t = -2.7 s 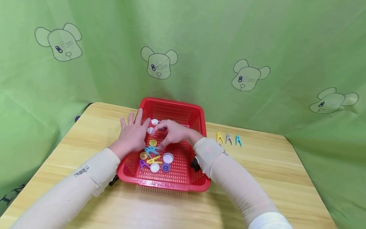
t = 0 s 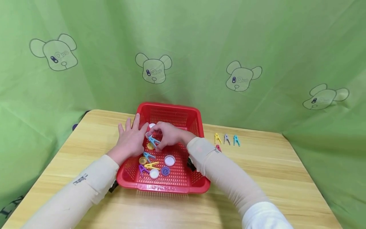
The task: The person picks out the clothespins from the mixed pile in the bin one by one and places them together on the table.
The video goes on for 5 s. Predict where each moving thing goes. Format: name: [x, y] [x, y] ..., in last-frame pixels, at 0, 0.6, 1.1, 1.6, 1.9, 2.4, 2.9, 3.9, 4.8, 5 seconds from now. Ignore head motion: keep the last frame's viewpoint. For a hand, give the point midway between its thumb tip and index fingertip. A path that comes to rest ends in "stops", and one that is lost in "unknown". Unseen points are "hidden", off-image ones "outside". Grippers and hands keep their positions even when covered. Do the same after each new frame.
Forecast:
light blue clothespin: [153, 141] [157, 133] [164, 128] [183, 125] [195, 127] [208, 130] [218, 137] [229, 148] stops
right hand: [161, 142] [166, 134] [172, 128] [190, 127] [201, 129] [215, 132] [225, 139] [236, 149] [236, 152] [235, 149]

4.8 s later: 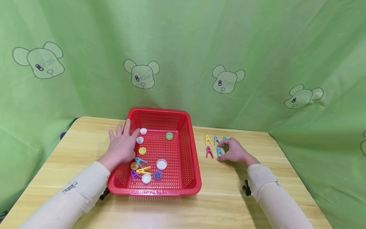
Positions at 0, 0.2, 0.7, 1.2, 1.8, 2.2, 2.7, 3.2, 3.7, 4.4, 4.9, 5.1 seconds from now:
right hand: [226, 152] [225, 149] [218, 136] [204, 126] [179, 123] [165, 125] [159, 130] [155, 138] [150, 148] [148, 157] stops

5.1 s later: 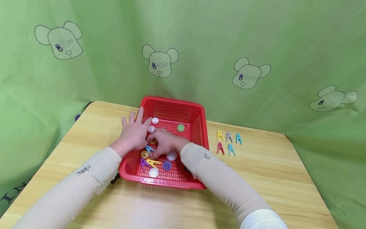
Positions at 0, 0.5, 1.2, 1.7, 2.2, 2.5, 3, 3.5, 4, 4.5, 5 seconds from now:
light blue clothespin: [150, 150] [152, 146] [162, 136] [169, 129] [181, 126] [191, 125] [205, 125] [218, 128] [229, 135] [236, 140] [241, 146]
right hand: [158, 151] [161, 148] [171, 138] [178, 131] [189, 128] [198, 128] [213, 128] [225, 131] [236, 137] [244, 143] [248, 148]

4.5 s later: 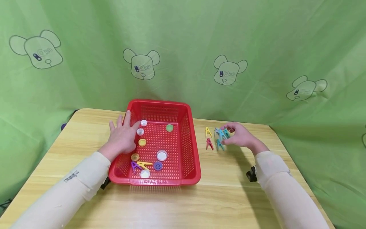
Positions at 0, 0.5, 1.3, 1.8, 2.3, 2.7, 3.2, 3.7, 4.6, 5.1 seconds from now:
light blue clothespin: [222, 134] [227, 140] [230, 145] stops
right hand: [229, 136] [234, 141] [236, 145] [236, 145] [235, 140] [228, 131] [214, 122] [193, 117] [162, 123] [152, 142]

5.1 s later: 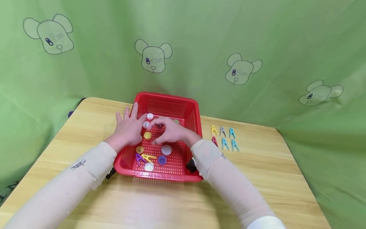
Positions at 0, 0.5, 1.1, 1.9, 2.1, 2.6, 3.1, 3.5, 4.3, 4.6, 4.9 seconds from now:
yellow clothespin: [149, 158] [149, 158] [149, 158] [148, 158] [148, 158] [147, 156] [148, 153] [151, 147] [174, 132] [191, 132] [203, 132]
right hand: [159, 137] [158, 146] [157, 157] [156, 161] [156, 161] [156, 159] [156, 156] [160, 150] [182, 134] [197, 134] [209, 134]

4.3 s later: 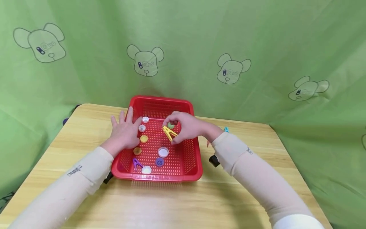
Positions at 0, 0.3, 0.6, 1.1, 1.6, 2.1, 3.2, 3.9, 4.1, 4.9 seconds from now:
yellow clothespin: [169, 133] [185, 132] [197, 132] [210, 140] [214, 150] [214, 156] [212, 157] [212, 157] [212, 157] hidden
right hand: [177, 135] [192, 134] [203, 134] [216, 142] [221, 150] [220, 156] [219, 153] [207, 130] [198, 127] [167, 125]

